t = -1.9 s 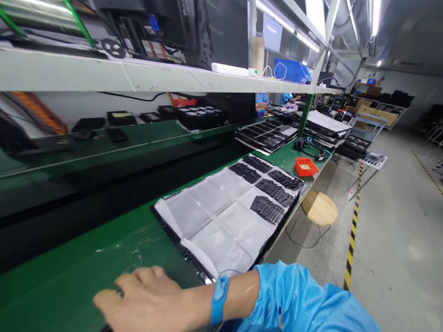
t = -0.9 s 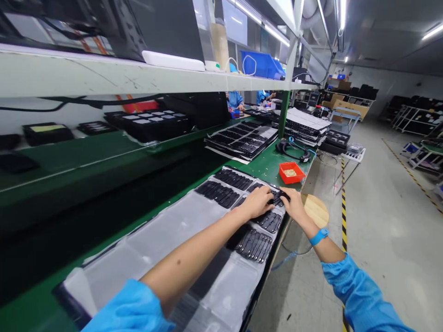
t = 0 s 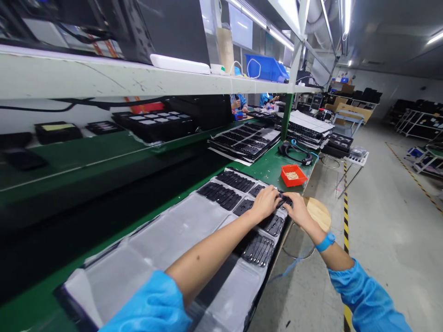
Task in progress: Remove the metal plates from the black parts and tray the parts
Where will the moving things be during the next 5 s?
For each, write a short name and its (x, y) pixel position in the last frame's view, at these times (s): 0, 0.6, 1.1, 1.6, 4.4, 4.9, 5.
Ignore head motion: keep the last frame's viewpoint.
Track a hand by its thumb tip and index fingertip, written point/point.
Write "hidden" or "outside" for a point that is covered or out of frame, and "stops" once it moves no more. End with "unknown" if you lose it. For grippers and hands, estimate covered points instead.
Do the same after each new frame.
row of overlapping black parts: (282, 199) (268, 195) (268, 195) (266, 201) stops
left hand: (279, 199)/(276, 195) (261, 194)/(258, 189) (261, 194)/(258, 190) (228, 196)/(226, 192) outside unknown
right hand: (285, 204)/(281, 196) (277, 200)/(270, 193) (276, 201)/(267, 195) (279, 202)/(272, 196) outside unknown

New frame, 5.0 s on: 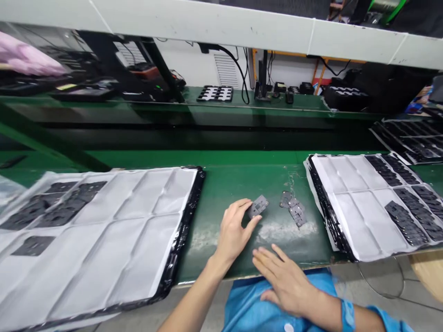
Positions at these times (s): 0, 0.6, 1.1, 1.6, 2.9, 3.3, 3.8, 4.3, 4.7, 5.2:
black part with metal plate: (258, 206) (266, 214) (265, 215) (262, 209) (294, 217) (298, 217) (289, 214) (276, 225) (276, 227) (274, 228)
black part with metal plate: hidden hidden hidden hidden hidden (278, 151) (269, 194) (265, 205) stops
left hand: (256, 215)/(254, 204) (264, 223)/(261, 211) (261, 224)/(264, 215) (258, 204)/(257, 218) (286, 147)/(282, 142) (286, 149)/(283, 144) (269, 186)/(274, 187) (268, 223)/(271, 226) (268, 226)/(271, 232) (267, 222)/(271, 231)
right hand: (255, 294)/(247, 259) (286, 241)/(283, 224) (265, 216)/(262, 227) (263, 215)/(262, 218) (297, 215)/(292, 224) (300, 215)/(296, 224) (291, 213)/(288, 223) (279, 223)/(278, 234) (283, 221)/(276, 230) (283, 226)/(273, 230)

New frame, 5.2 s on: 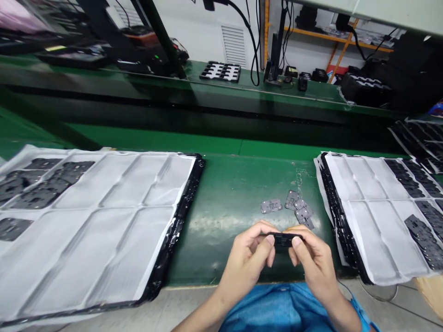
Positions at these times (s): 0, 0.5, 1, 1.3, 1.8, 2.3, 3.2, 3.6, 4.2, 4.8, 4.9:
black part with metal plate: (283, 240) (283, 239) (286, 238) (285, 240) (285, 240) (293, 232) (286, 228) (284, 228) (280, 226) stops
left hand: (276, 233)/(279, 242) (276, 230)/(277, 241) (280, 232)/(278, 241) (277, 230)/(277, 243) (279, 232)/(277, 243) (269, 251)/(271, 254) (279, 233)/(277, 247) (277, 233)/(275, 247) (271, 231)/(270, 246) stops
right hand: (294, 238)/(282, 241) (293, 238)/(280, 240) (296, 234)/(284, 244) (295, 237)/(282, 243) (295, 237)/(283, 243) (301, 228)/(293, 239) (297, 218)/(286, 230) (295, 219)/(284, 231) (290, 218)/(278, 227) stops

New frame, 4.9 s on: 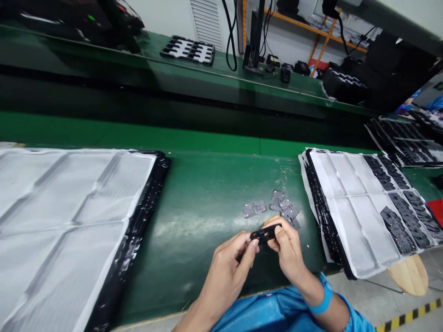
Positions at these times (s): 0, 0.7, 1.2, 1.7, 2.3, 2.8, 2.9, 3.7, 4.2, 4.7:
black part with metal plate: (265, 233) (262, 229) (265, 230) (263, 236) (263, 239) (265, 242) (266, 242) (264, 248) (263, 251) (263, 254)
left hand: (256, 242)/(255, 257) (252, 235)/(254, 248) (252, 237)/(256, 228) (251, 232)/(259, 232) (252, 235)/(258, 237) (254, 237)/(260, 237) (257, 240)/(262, 236) (255, 245)/(262, 244) (254, 246)/(261, 244) (255, 249)/(261, 247)
right hand: (276, 224)/(264, 236) (276, 233)/(268, 235) (271, 227)/(268, 233) (269, 236)/(265, 241) (267, 239)/(264, 246) (272, 240)/(265, 234) (274, 236)/(268, 236) (276, 238)/(266, 243) (273, 238)/(262, 246) (274, 235)/(265, 251)

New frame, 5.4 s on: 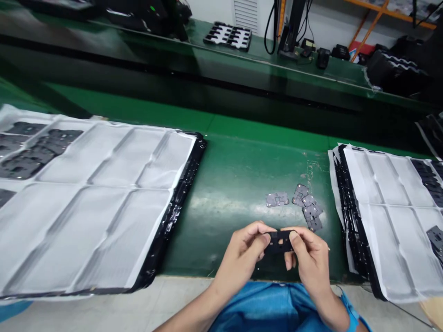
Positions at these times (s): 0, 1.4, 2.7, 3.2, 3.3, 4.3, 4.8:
black part with metal plate: (280, 242) (244, 171) stops
black part with metal plate: (278, 199) (283, 204) (288, 225) (287, 223) (288, 225) (287, 222) (284, 226)
left hand: (273, 235)/(276, 243) (275, 207)/(279, 198) (289, 220)/(284, 226) (280, 223)/(281, 228) (280, 227)/(282, 231) (282, 224)/(281, 231) (276, 216)/(277, 229)
right hand: (291, 230)/(279, 239) (318, 272)/(288, 259) (290, 223)/(292, 220) (298, 220)/(288, 211) (300, 221)/(287, 215) (296, 223)/(287, 219) (291, 223)/(283, 230)

